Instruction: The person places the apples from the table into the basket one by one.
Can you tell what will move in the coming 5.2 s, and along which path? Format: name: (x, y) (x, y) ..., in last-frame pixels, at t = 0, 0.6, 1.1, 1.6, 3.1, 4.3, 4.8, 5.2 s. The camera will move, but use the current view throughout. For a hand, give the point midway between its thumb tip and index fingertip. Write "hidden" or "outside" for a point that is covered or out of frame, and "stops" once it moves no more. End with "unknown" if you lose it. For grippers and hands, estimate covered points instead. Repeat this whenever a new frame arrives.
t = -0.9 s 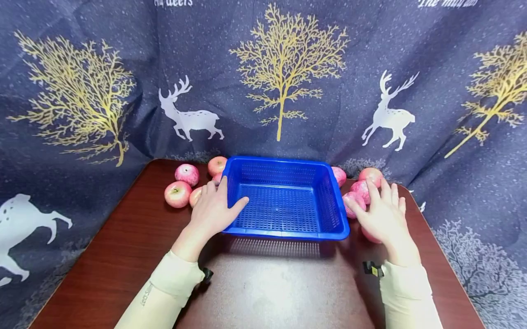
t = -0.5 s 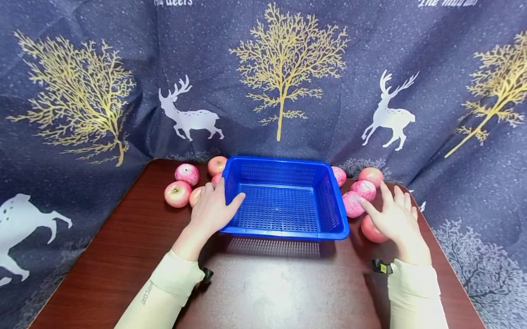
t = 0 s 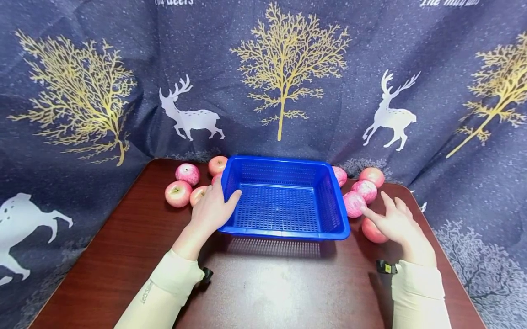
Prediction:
red-yellow apple: (375, 229) (375, 229) (376, 227) (375, 227) (377, 208) (366, 194) (353, 190) (346, 185)
right hand: (374, 200) (369, 213) (365, 222) (366, 225) (371, 205) (363, 185) (349, 183) (340, 179)

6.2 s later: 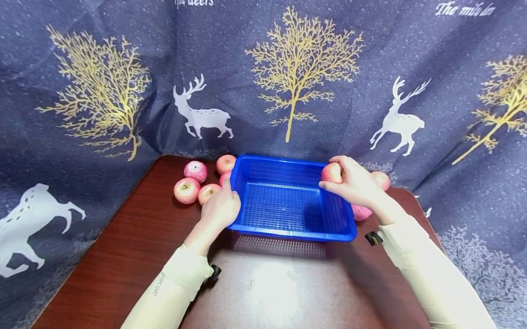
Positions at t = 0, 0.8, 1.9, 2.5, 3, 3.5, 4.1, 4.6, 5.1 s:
red-yellow apple: (333, 175) (311, 170) (278, 170) (269, 174) (261, 178) (258, 181) (254, 181) (252, 183) (252, 185)
right hand: (326, 172) (303, 168) (270, 171) (261, 174) (253, 180) (250, 183) (247, 182) (245, 184) (244, 186)

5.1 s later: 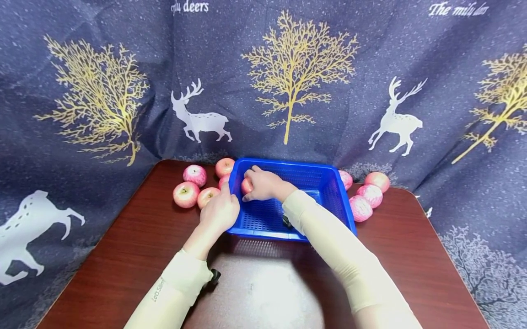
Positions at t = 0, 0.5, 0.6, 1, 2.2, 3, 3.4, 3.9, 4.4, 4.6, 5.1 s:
right hand: (243, 188) (243, 189) (242, 189) (241, 189) (246, 174) (292, 156) (317, 165) (342, 173) (358, 180) (362, 183) (368, 185)

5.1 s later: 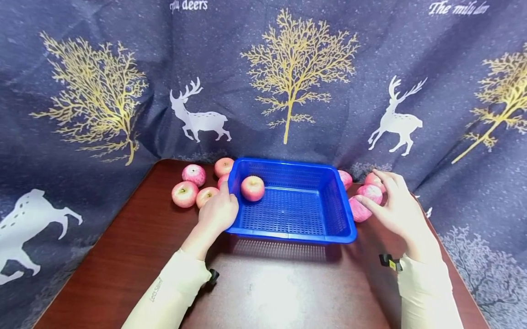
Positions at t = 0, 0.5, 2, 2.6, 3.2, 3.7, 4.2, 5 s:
right hand: (367, 185) (367, 192) (351, 203) (351, 205) (353, 207) (354, 208) (355, 209) (360, 204)

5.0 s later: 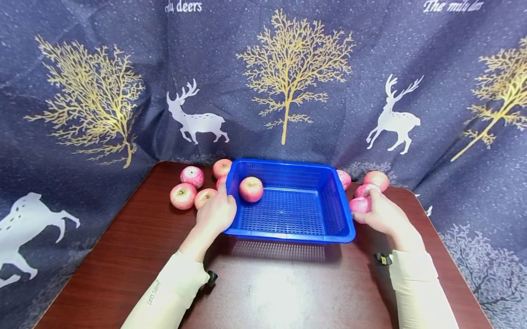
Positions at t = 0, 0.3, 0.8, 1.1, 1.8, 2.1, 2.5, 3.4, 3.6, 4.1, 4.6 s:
mottled pink apple: (361, 208) (363, 206) (367, 197) (368, 195) (369, 189) (366, 186) (358, 182) (339, 169) (335, 165) (325, 163) (312, 162)
right hand: (359, 204) (361, 201) (367, 196) (367, 192) (365, 185) (366, 183) (358, 175) (336, 165) (331, 162) (320, 160) (308, 160)

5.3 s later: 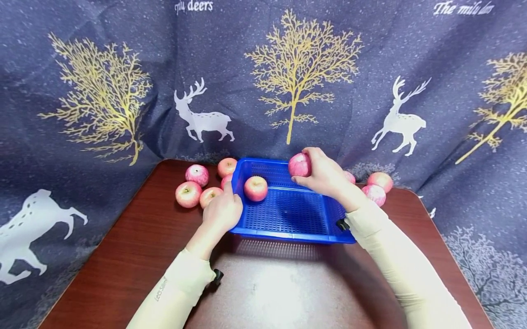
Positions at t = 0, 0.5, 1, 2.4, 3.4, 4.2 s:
mottled pink apple: (301, 166) (291, 171) (286, 175) (280, 185) stops
right hand: (298, 165) (289, 169) (282, 174) (277, 186) (275, 189) (276, 190)

